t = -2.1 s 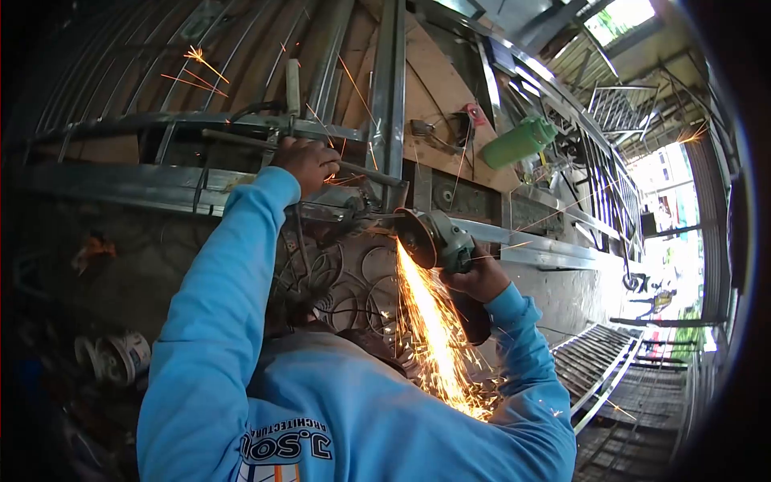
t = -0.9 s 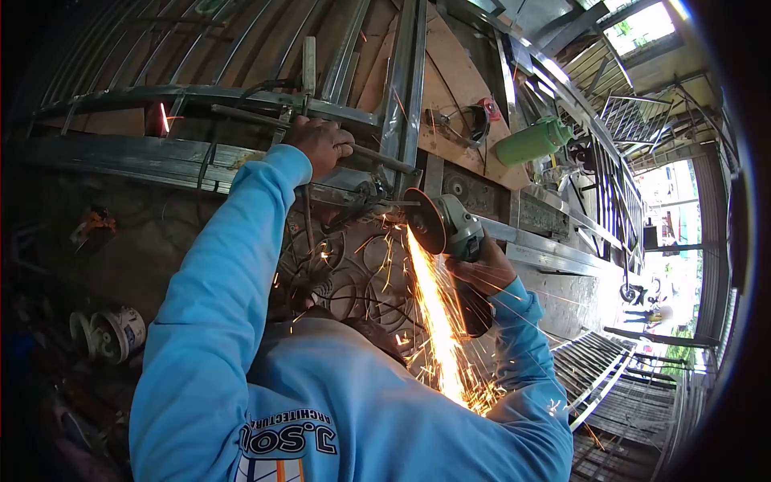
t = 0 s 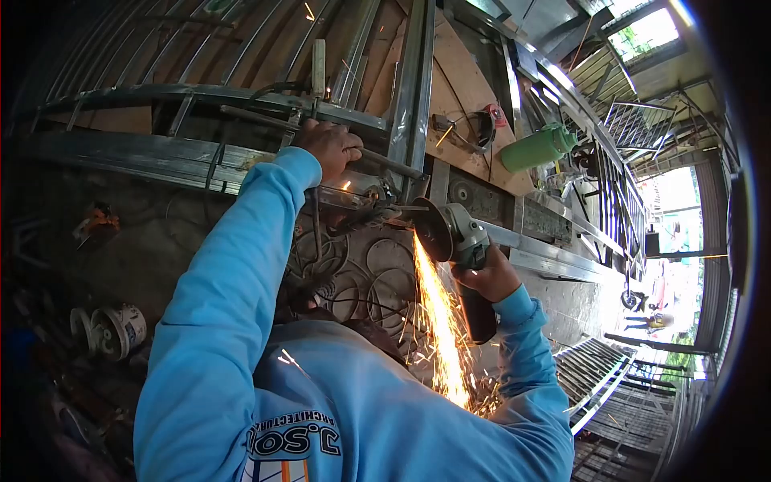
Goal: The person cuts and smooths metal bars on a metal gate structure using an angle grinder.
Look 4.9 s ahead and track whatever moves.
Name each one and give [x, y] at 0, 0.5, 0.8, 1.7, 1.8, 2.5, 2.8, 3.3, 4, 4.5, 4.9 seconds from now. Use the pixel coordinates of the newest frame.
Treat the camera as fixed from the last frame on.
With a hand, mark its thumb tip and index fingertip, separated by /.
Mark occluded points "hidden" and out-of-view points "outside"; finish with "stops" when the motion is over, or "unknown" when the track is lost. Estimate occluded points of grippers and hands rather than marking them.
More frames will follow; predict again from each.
right hand: [453, 273]/[464, 230] [453, 272]/[461, 235] [453, 270]/[464, 232] [455, 274]/[466, 238] [453, 272]/[462, 235] [455, 284]/[470, 247] [453, 268]/[462, 232] [453, 272]/[463, 239] [454, 275]/[468, 240] [452, 269]/[459, 235] [450, 265]/[457, 231]

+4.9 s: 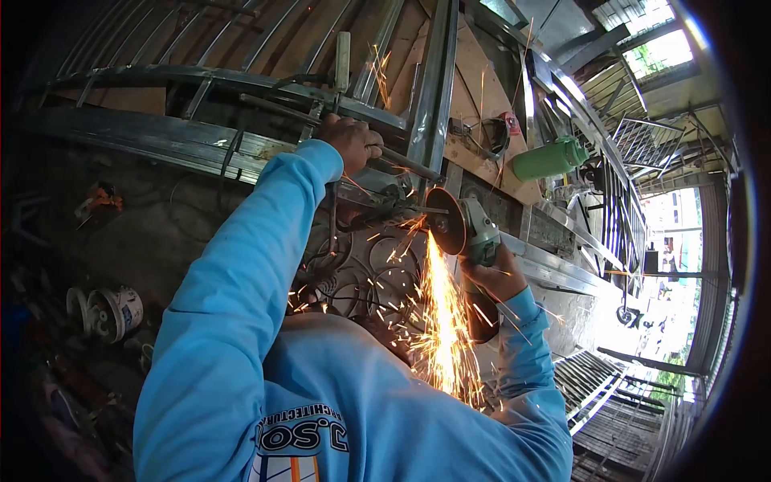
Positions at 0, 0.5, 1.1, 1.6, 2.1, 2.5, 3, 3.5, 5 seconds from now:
green angle grinder: [479, 239] [479, 242] [480, 241] [480, 242] [480, 244] [479, 242] [478, 242] [470, 258] [480, 257]
left hand: [377, 152]/[375, 146] [377, 152]/[375, 147] [377, 152]/[376, 147] [377, 153]/[375, 146] [377, 153]/[374, 147] [377, 153]/[375, 146] [375, 153]/[374, 148] [360, 147]/[361, 140] [378, 153]/[375, 146]
right hand: [462, 268]/[470, 236] [464, 271]/[476, 235] [465, 267]/[474, 233] [465, 269]/[476, 234] [465, 271]/[475, 239] [464, 269]/[473, 239] [463, 271]/[475, 235] [461, 284]/[484, 244] [470, 280]/[480, 244]

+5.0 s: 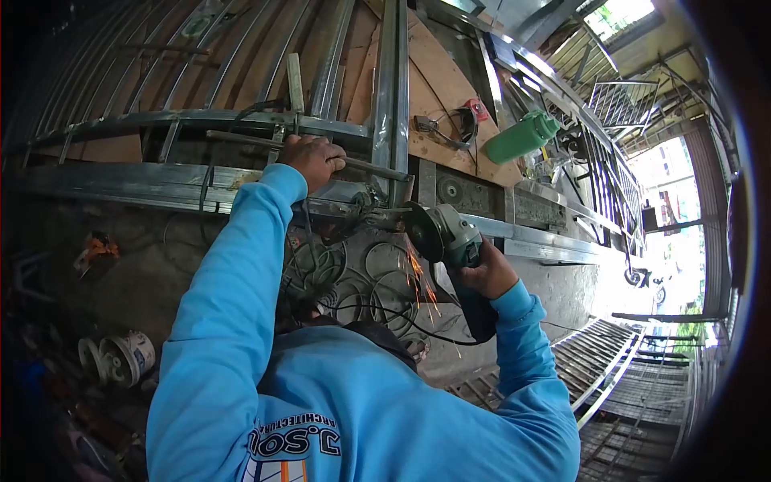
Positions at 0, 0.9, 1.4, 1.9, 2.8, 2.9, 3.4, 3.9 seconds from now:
green angle grinder: [459, 247] [456, 234] [457, 235] [457, 235] [457, 237] [458, 235] stops

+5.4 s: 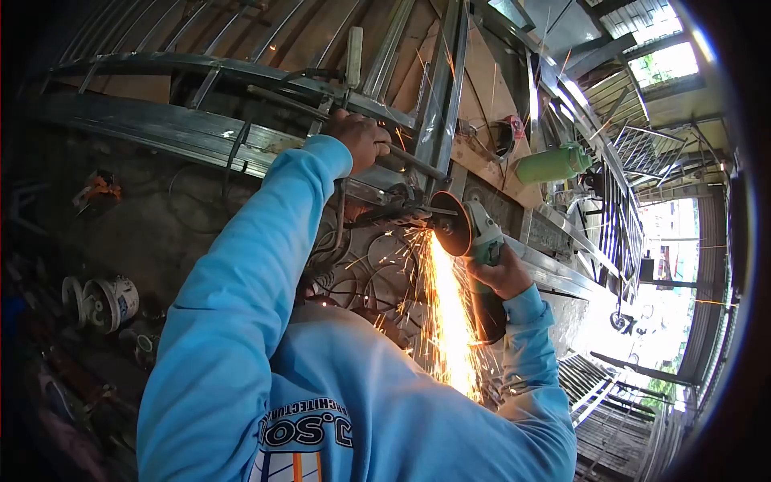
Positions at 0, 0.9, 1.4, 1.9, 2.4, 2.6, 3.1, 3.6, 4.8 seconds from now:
green angle grinder: [485, 242] [485, 243] [484, 242] [533, 277] [546, 327] [535, 337] [481, 302] [176, 192] [97, 201]
L-shaped metal rod: [357, 130] [357, 131] [355, 130] [355, 132] [364, 121] [377, 78] [149, 80] [141, 85] [159, 104]
left hand: [384, 150]/[382, 145] [386, 149]/[383, 145] [385, 150]/[382, 146] [385, 149]/[384, 142] [396, 141]/[397, 130] [414, 86]/[415, 68] [162, 73]/[169, 62] [139, 82]/[147, 74] [177, 56]/[185, 51]
right hand: [469, 268]/[475, 235] [469, 268]/[478, 236] [468, 267]/[477, 236] [537, 291]/[524, 277] [552, 344]/[542, 312] [545, 351]/[535, 313] [497, 332]/[495, 242] [148, 207]/[233, 140] [70, 210]/[154, 157]

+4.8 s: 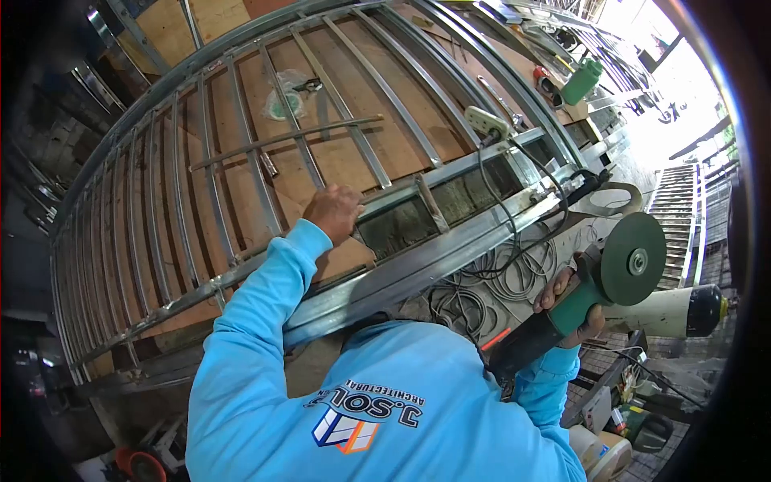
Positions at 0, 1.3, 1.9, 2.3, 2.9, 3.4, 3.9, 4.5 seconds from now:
green angle grinder: [583, 299] [557, 320] [522, 237] [500, 225] [498, 225] [498, 229] [570, 313] [547, 336]
rusty straight metal rod: [287, 136] [300, 145] [331, 283] [338, 279] [338, 271] [338, 273] [379, 235] [397, 237]
left hand: [361, 209]/[357, 200] [290, 152]/[288, 143] [339, 289]/[337, 272] [344, 280]/[340, 268] [346, 274]/[340, 264] [347, 277]/[340, 265] [385, 246]/[388, 236] [435, 261]/[418, 242]
right hand: [601, 309]/[577, 249] [574, 335]/[561, 276] [536, 239]/[508, 219] [516, 229]/[485, 216] [512, 226]/[482, 217] [512, 230]/[489, 216] [578, 319]/[567, 291] [538, 355]/[552, 320]

